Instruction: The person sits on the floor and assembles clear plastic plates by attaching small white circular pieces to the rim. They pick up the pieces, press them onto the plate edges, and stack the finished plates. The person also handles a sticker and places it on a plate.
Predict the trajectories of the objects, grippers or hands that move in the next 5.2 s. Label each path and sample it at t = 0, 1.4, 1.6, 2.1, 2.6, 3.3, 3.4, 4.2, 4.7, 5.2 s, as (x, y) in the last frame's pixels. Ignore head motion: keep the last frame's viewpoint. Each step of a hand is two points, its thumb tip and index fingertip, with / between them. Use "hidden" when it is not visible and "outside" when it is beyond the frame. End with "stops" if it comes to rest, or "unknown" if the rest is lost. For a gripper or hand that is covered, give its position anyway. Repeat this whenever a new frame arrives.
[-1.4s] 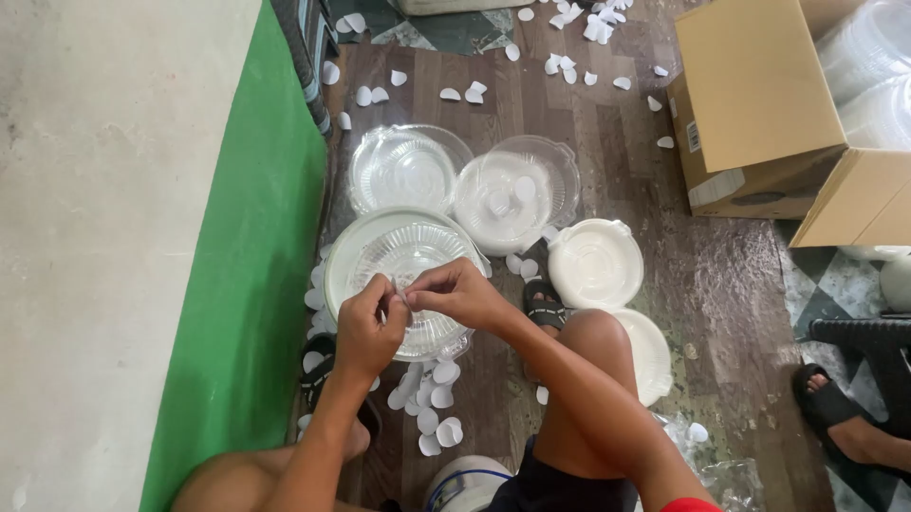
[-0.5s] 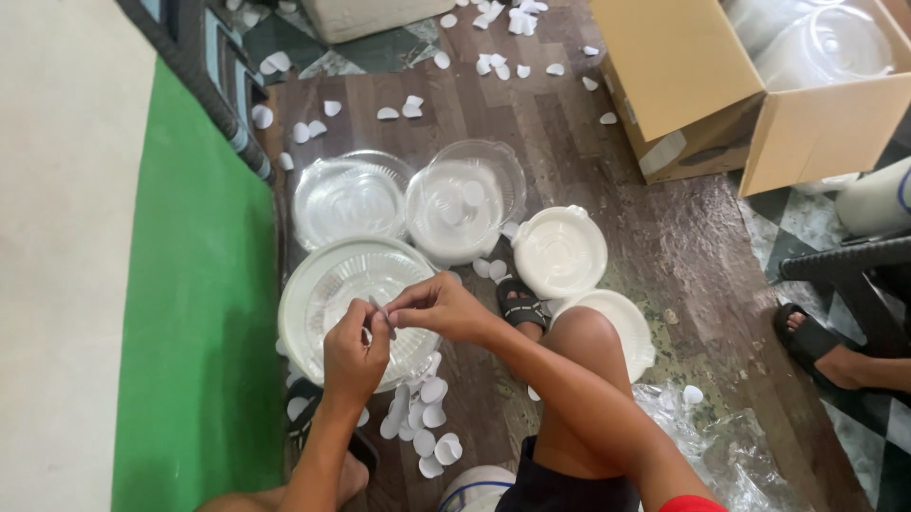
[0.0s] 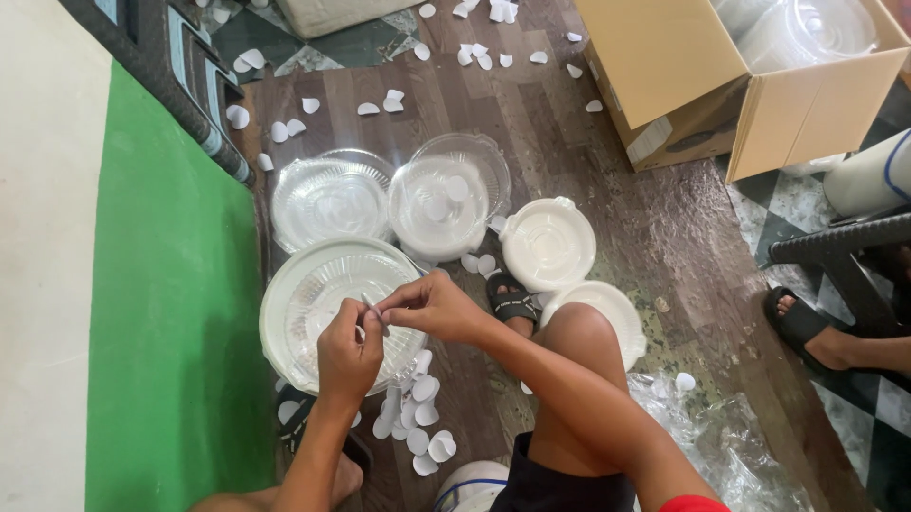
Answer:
round Happy New Year sticker: (372, 309) (362, 298) (363, 297) (359, 303) (363, 307) (369, 310) (368, 308) (397, 308) (411, 287) (389, 292)
white round sticker backing paper: (370, 309) (359, 298) (360, 297) (358, 303) (360, 307) (367, 310) (366, 308) (396, 308) (408, 287) (386, 292)
left hand: (373, 310)/(375, 324) (366, 313)/(367, 319) (366, 313)/(366, 321) (363, 316)/(364, 322) (365, 317)/(362, 327) (373, 324)/(371, 334) (376, 325)/(370, 334) (398, 315)/(394, 319) (412, 296)/(404, 286) (402, 297)/(377, 276)
right hand: (379, 319)/(370, 308) (373, 315)/(359, 277) (375, 317)/(362, 283) (371, 319)/(358, 288) (380, 317)/(362, 291) (384, 324)/(367, 296) (383, 325)/(367, 297) (400, 315)/(398, 288) (417, 297)/(412, 271) (406, 300)/(396, 275)

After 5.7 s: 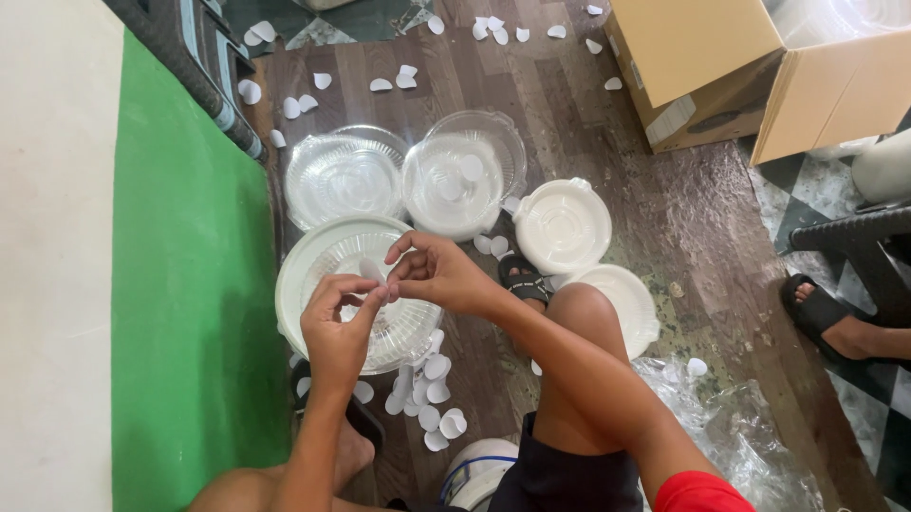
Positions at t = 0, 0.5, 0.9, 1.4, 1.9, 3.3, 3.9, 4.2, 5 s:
round Happy New Year sticker: (376, 276) (376, 289) (378, 305) (374, 296) (385, 287) (392, 284) (392, 285) (392, 286) (362, 309)
white round sticker backing paper: (373, 274) (373, 289) (376, 305) (371, 296) (383, 287) (390, 284) (389, 285) (391, 286) (360, 309)
left hand: (390, 288)/(376, 286) (382, 305)/(376, 303) (378, 308)/(373, 305) (381, 299)/(363, 283) (379, 301)/(379, 291) (388, 300)/(390, 291) (386, 301)/(388, 294) (389, 301)/(389, 293) (359, 321)/(360, 313)
right hand: (392, 294)/(385, 265) (386, 313)/(372, 278) (385, 313)/(369, 277) (390, 306)/(380, 276) (391, 306)/(382, 271) (396, 300)/(388, 265) (397, 302)/(387, 265) (398, 300)/(388, 264) (368, 323)/(354, 282)

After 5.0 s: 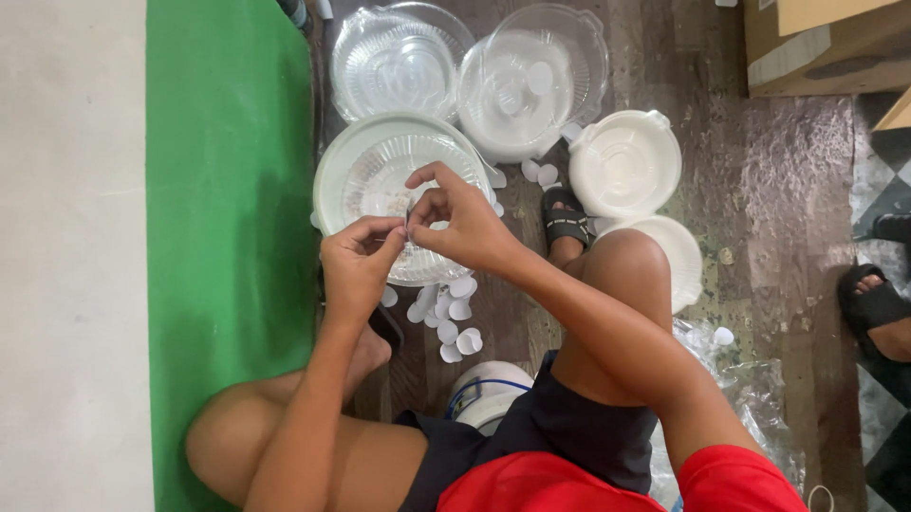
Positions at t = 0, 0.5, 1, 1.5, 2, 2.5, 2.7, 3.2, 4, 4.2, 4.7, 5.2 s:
round Happy New Year sticker: (408, 218) (399, 213) (398, 212) (399, 197) (413, 189) (419, 190) (416, 193) (404, 190) (413, 191) (404, 194) (387, 199) (396, 191)
white round sticker backing paper: (407, 218) (396, 213) (395, 211) (396, 196) (410, 188) (416, 189) (413, 192) (401, 189) (410, 189) (402, 194) (384, 198) (394, 191)
left hand: (403, 230)/(406, 221) (396, 223)/(395, 215) (401, 219)/(391, 209) (415, 200)/(394, 207) (420, 187)/(422, 197) (426, 191)/(431, 193) (424, 191)/(428, 196) (415, 188)/(421, 194) (421, 189)/(425, 199) (412, 191)/(417, 200) (392, 197)/(404, 206) (397, 198)/(376, 188)
right hand: (414, 234)/(405, 187) (408, 229)/(398, 179) (416, 223)/(406, 181) (424, 212)/(414, 202) (440, 198)/(429, 199) (435, 209)/(427, 203) (428, 210)/(421, 202) (422, 211)/(415, 203) (429, 208)/(422, 200) (420, 209)/(415, 205) (396, 217)/(395, 215) (405, 209)/(403, 208)

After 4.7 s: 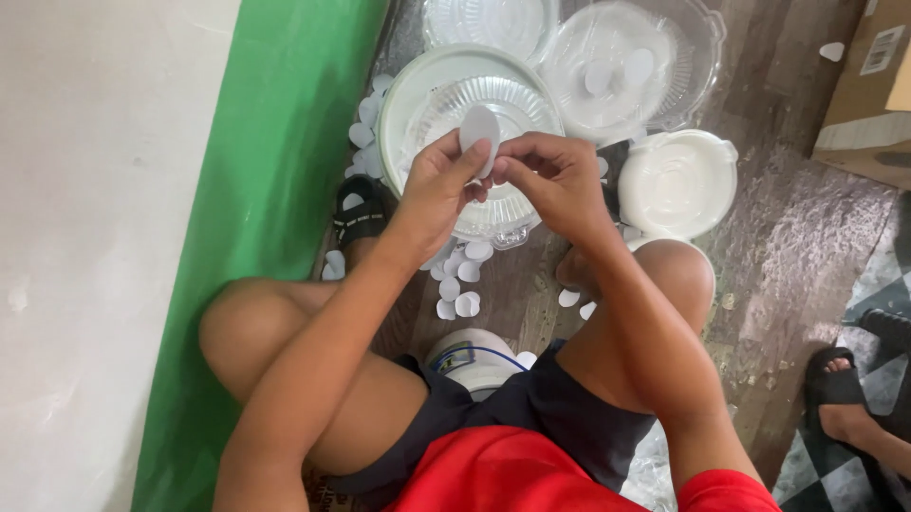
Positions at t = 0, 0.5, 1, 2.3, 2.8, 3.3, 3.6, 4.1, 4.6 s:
round Happy New Year sticker: (481, 138) (491, 133) (509, 129) (544, 109) (545, 105) (543, 120) (539, 131) (586, 135) (579, 142)
white round sticker backing paper: (478, 137) (489, 132) (507, 128) (542, 109) (544, 105) (538, 119) (532, 129) (581, 133) (575, 141)
left hand: (489, 138)/(492, 151) (491, 141)/(465, 122) (508, 136)/(491, 125) (538, 120)/(525, 119) (538, 119)/(528, 126) (525, 135)/(526, 128) (517, 139)/(520, 132) (561, 148)/(560, 138) (560, 155)/(555, 151)
right hand: (485, 161)/(484, 159) (495, 156)/(493, 154) (509, 151)/(510, 148) (541, 137)/(540, 138) (543, 130)/(540, 132) (537, 140)/(533, 133) (546, 142)/(535, 151) (591, 147)/(579, 155) (586, 162)/(579, 168)

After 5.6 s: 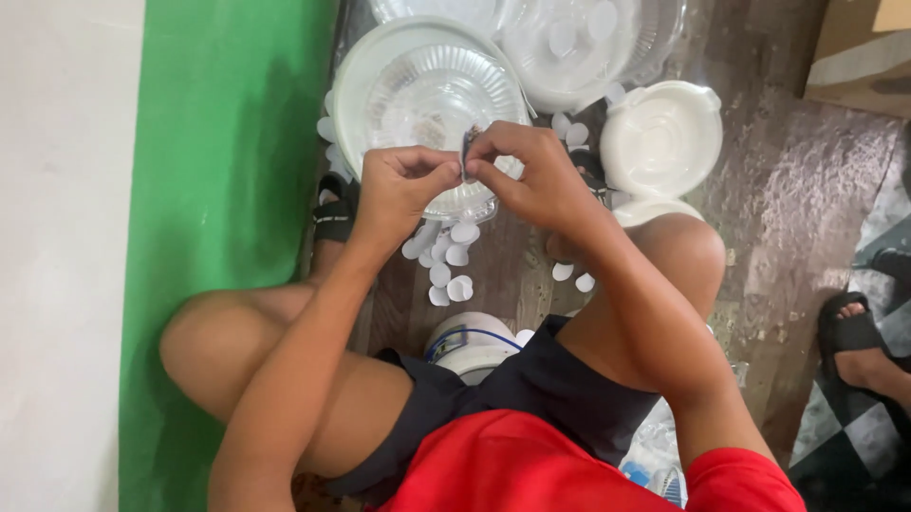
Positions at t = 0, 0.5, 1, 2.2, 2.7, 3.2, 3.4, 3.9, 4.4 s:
round Happy New Year sticker: (468, 151) (470, 132) (467, 132) (461, 120) (461, 122) (466, 112) (470, 115) (494, 111) (513, 106)
white round sticker backing paper: (464, 154) (464, 135) (463, 134) (458, 122) (459, 123) (463, 114) (466, 117) (442, 106) hidden
left hand: (466, 166)/(464, 159) (464, 149)/(466, 143) (458, 150)/(462, 146) (449, 138)/(452, 139) (450, 135)/(456, 135) (461, 135)/(467, 130) (462, 134)/(465, 142) (412, 100)/(416, 114) (314, 120)/(289, 100)
right hand: (463, 166)/(466, 166) (464, 147)/(463, 148) (467, 150)/(463, 147) (456, 144)/(455, 142) (464, 140)/(460, 141) (466, 133)/(466, 139) (468, 135)/(468, 141) (526, 114)/(526, 124) (548, 112)/(543, 125)

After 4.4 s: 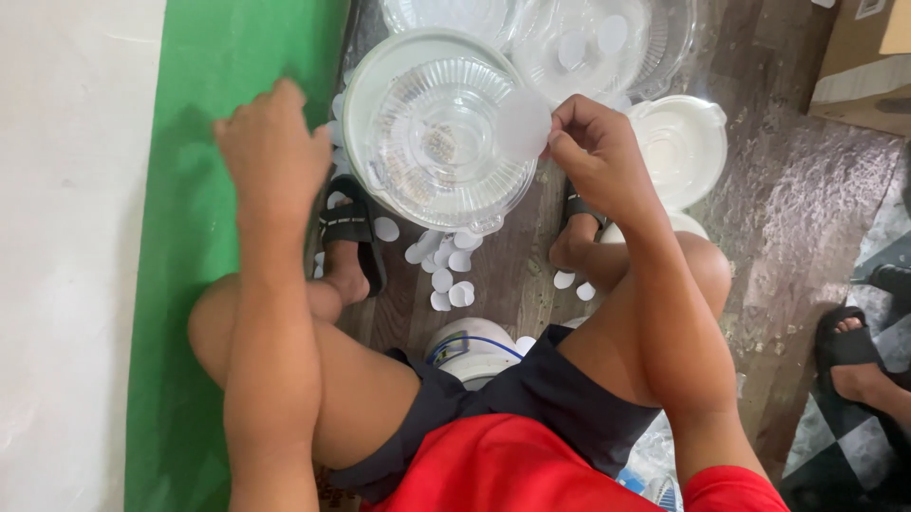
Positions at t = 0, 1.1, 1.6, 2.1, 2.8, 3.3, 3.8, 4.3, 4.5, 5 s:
round Happy New Year sticker: (521, 125) (465, 161) (501, 133) (500, 100) (492, 116) (459, 109) (445, 98) (446, 119) stops
clear ribbed plastic plate: (454, 144) (454, 144) (451, 139) (461, 144) (440, 112) stops
left hand: (322, 130)/(298, 109) (453, 148)/(451, 163) (425, 96)/(425, 107) (453, 140)/(426, 70) (406, 101)/(354, 51) (404, 80)/(387, 57) (418, 94)/(414, 93) (414, 121)/(416, 107) stops
right hand: (555, 132)/(550, 145) (483, 153)/(483, 148) (527, 128)/(529, 128) (527, 98)/(528, 102) (518, 107)/(520, 109) (486, 109)/(488, 112) (473, 101)/(476, 107) (476, 121)/(480, 126) stops

